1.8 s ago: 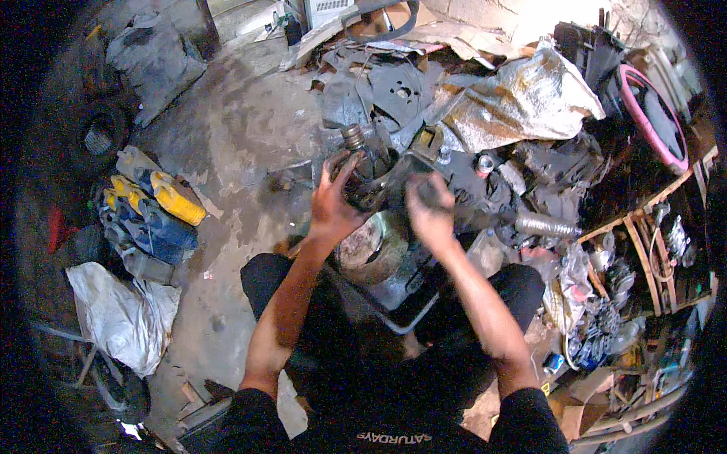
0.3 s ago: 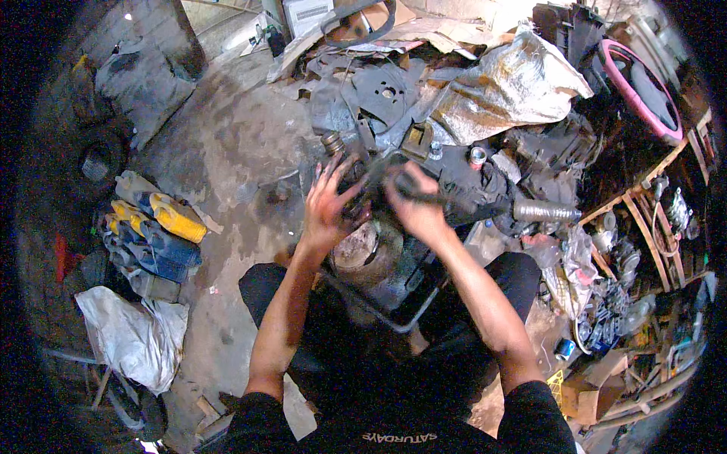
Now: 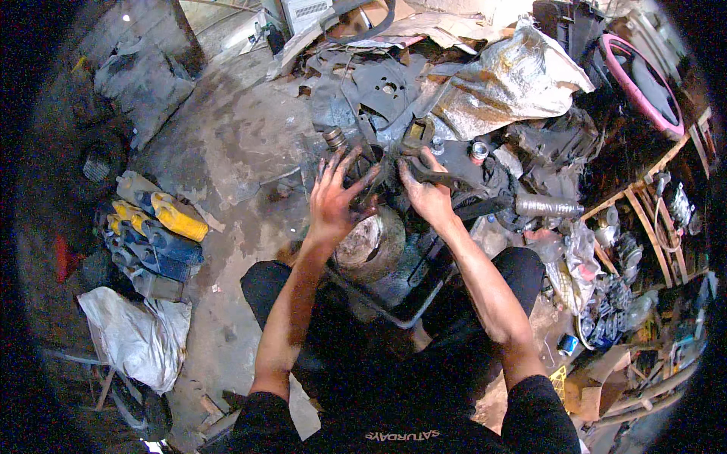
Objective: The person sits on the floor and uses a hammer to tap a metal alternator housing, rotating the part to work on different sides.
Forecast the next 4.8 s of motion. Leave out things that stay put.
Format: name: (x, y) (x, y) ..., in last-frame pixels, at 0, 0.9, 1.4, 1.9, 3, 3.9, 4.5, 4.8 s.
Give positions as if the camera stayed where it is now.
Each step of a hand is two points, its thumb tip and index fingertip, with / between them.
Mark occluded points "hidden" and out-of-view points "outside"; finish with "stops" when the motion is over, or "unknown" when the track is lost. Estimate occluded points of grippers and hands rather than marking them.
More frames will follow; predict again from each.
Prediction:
dark hammer-like hand tool: (426, 174) (414, 206) (415, 207) (426, 194) (428, 183) (434, 183) (412, 216) (414, 220)
left hand: (371, 203)/(375, 174) (369, 203)/(375, 178) (367, 201)/(368, 172) (384, 197)/(379, 162) (379, 201)/(363, 181) (375, 206)/(370, 194) (362, 214)/(368, 188) (360, 213)/(364, 191)
right hand: (399, 165)/(401, 157) (391, 192)/(392, 180) (385, 194)/(390, 188) (400, 181)/(406, 178) (403, 170)/(411, 164) (406, 171)/(412, 164) (393, 194)/(397, 187) (389, 197)/(395, 193)

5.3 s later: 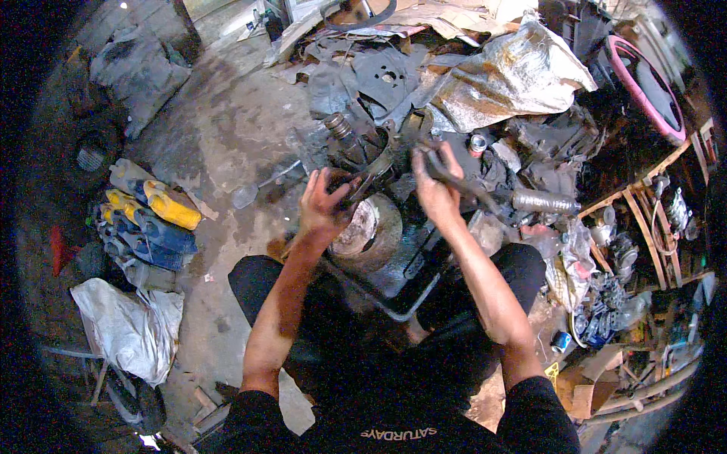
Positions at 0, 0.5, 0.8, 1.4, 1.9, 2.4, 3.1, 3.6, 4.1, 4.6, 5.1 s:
dark hammer-like hand tool: (443, 176) (398, 209) (422, 183) (415, 192) (414, 187) (409, 194) (427, 167) (435, 164) (432, 162) (436, 150) (423, 160)
left hand: (354, 207)/(354, 181) (359, 203)/(356, 183) (363, 202)/(360, 181) (368, 193)/(372, 172) (366, 197)/(365, 178) (364, 198)/(364, 173) (371, 193)/(368, 174) (371, 198)/(375, 174) (377, 205)/(366, 184) stops
right hand: (418, 154)/(423, 149) (379, 197)/(384, 188) (393, 176)/(399, 164) (386, 193)/(390, 180) (383, 191)/(386, 175) (384, 196)/(389, 181) (406, 160)/(413, 153) (404, 157)/(411, 149) (397, 160)/(405, 146) (403, 149)/(407, 143) (388, 169)/(394, 157)

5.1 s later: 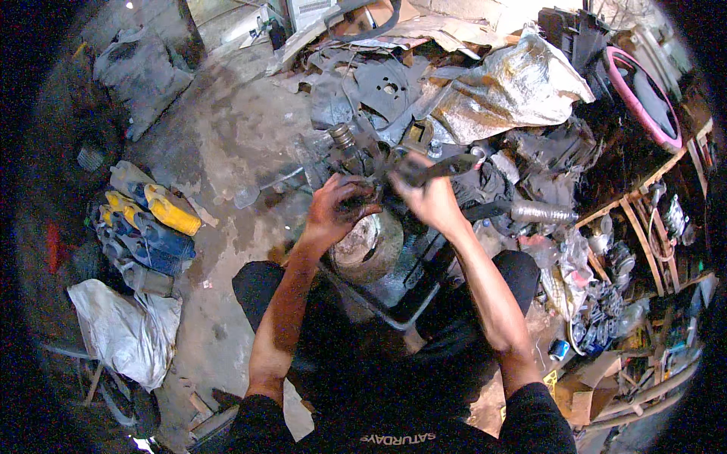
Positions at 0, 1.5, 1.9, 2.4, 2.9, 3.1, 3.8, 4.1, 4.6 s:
dark hammer-like hand tool: (425, 173) (432, 172) (427, 184) (408, 198) (418, 193) (416, 208) (415, 204) (424, 180) (417, 200)
left hand: (377, 212)/(365, 192) (379, 199)/(355, 177) (368, 196)/(358, 178) (363, 197)/(360, 184) (372, 197)/(373, 188) (372, 191)/(370, 184) (370, 188)/(367, 181) (369, 192)/(366, 179) (349, 203)/(350, 186)
right hand: (391, 181)/(397, 169) (400, 172)/(406, 163) (397, 184)/(405, 172) (393, 178)/(401, 171) (398, 187)/(407, 179) (391, 188)/(401, 177) (393, 189)/(403, 171) (400, 170)/(411, 164) (393, 192)/(400, 178)

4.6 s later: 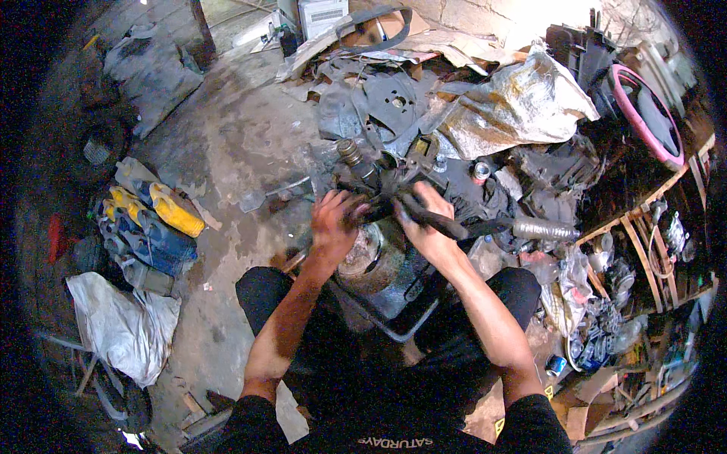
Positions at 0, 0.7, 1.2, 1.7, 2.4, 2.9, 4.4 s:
dark metal housing with shaft: (367, 183) (374, 180) (369, 179) (371, 177) (383, 170) (373, 176) (376, 180)
dark hammer-like hand tool: (423, 215) (427, 213) (433, 192) (417, 190) (394, 210) (410, 210) (429, 185)
left hand: (355, 215)/(357, 198) (367, 208)/(369, 197) (358, 196)/(356, 191) (367, 194)/(364, 188) (377, 195)/(376, 183) (365, 200)/(361, 191) (366, 209)/(365, 202)
right hand: (399, 206)/(407, 193) (412, 197)/(420, 189) (410, 188)/(416, 179) (407, 189)/(416, 178) (387, 226)/(390, 196) (389, 203)/(397, 194) (408, 190)/(417, 179)

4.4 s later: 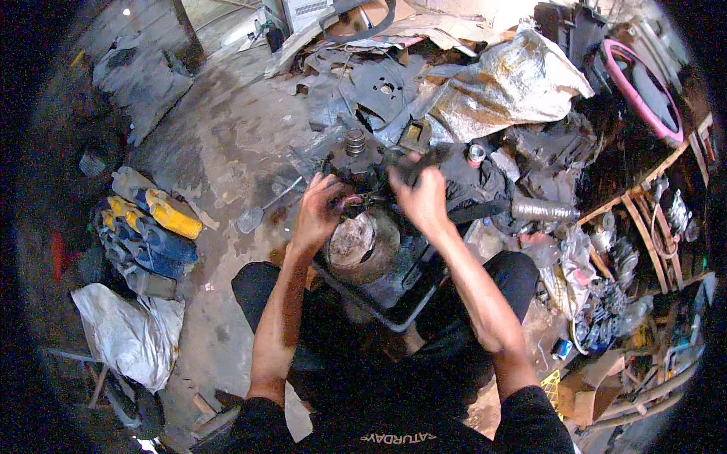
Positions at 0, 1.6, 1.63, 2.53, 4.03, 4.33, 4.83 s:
dark metal housing with shaft: (358, 169) (368, 170) (367, 170) (363, 170) (339, 162) (339, 163) (348, 159)
dark hammer-like hand tool: (415, 170) (408, 214) (416, 202) (430, 189) (404, 190) (398, 187) (395, 182)
left hand: (349, 200)/(348, 192) (365, 198)/(337, 148) (365, 198)/(337, 149) (345, 206)/(342, 180) (345, 190)/(327, 171) (349, 192)/(330, 172) (360, 193)/(344, 168)
right hand: (393, 177)/(401, 165) (397, 222)/(389, 198) (402, 212)/(397, 190) (404, 181)/(411, 165) (375, 182)/(381, 164) (371, 186)/(374, 172) (379, 183)/(381, 167)

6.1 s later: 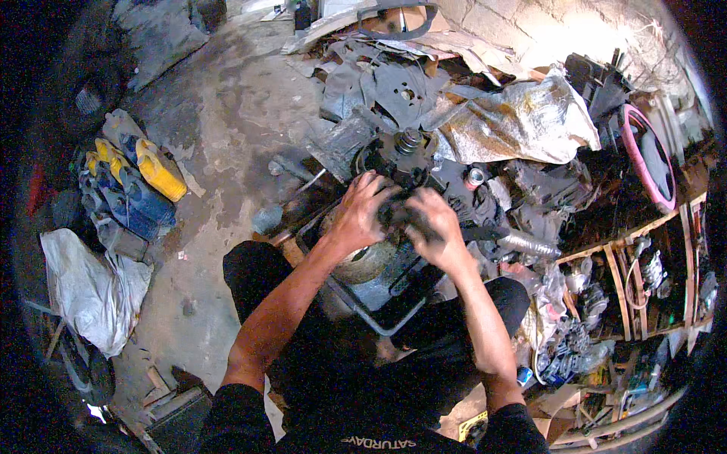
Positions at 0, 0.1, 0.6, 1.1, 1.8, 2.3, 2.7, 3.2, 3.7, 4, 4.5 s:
dark hammer-like hand tool: (417, 221) (446, 196) (446, 196) (435, 202) (439, 203) (440, 195) (441, 202) (437, 210) (435, 217) (430, 226) (456, 196)
left hand: (401, 223)/(395, 187) (399, 222)/(394, 185) (401, 218)/(394, 184) (400, 218)/(394, 185) (397, 216)/(391, 182) (396, 216)/(391, 181) (401, 210)/(393, 179) (387, 196)/(381, 179) stops
right hand: (415, 216)/(417, 196) (419, 215)/(423, 188) (423, 213)/(421, 186) (415, 208)/(426, 192) (414, 209)/(426, 185) (415, 208)/(426, 184) (420, 209)/(431, 182) (430, 209)/(433, 183) (431, 208)/(432, 181) (432, 215)/(425, 183) (442, 206)/(441, 174)

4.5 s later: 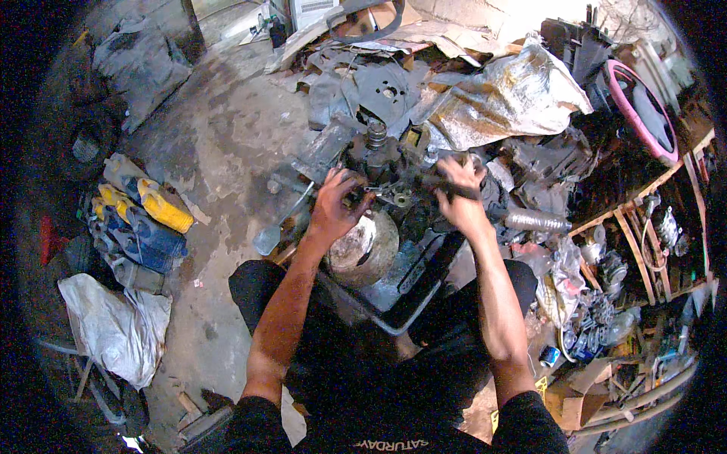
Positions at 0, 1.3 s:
left hand: (372, 196)/(365, 183) (346, 202)/(354, 185)
right hand: (435, 199)/(428, 168) (419, 198)/(428, 173)

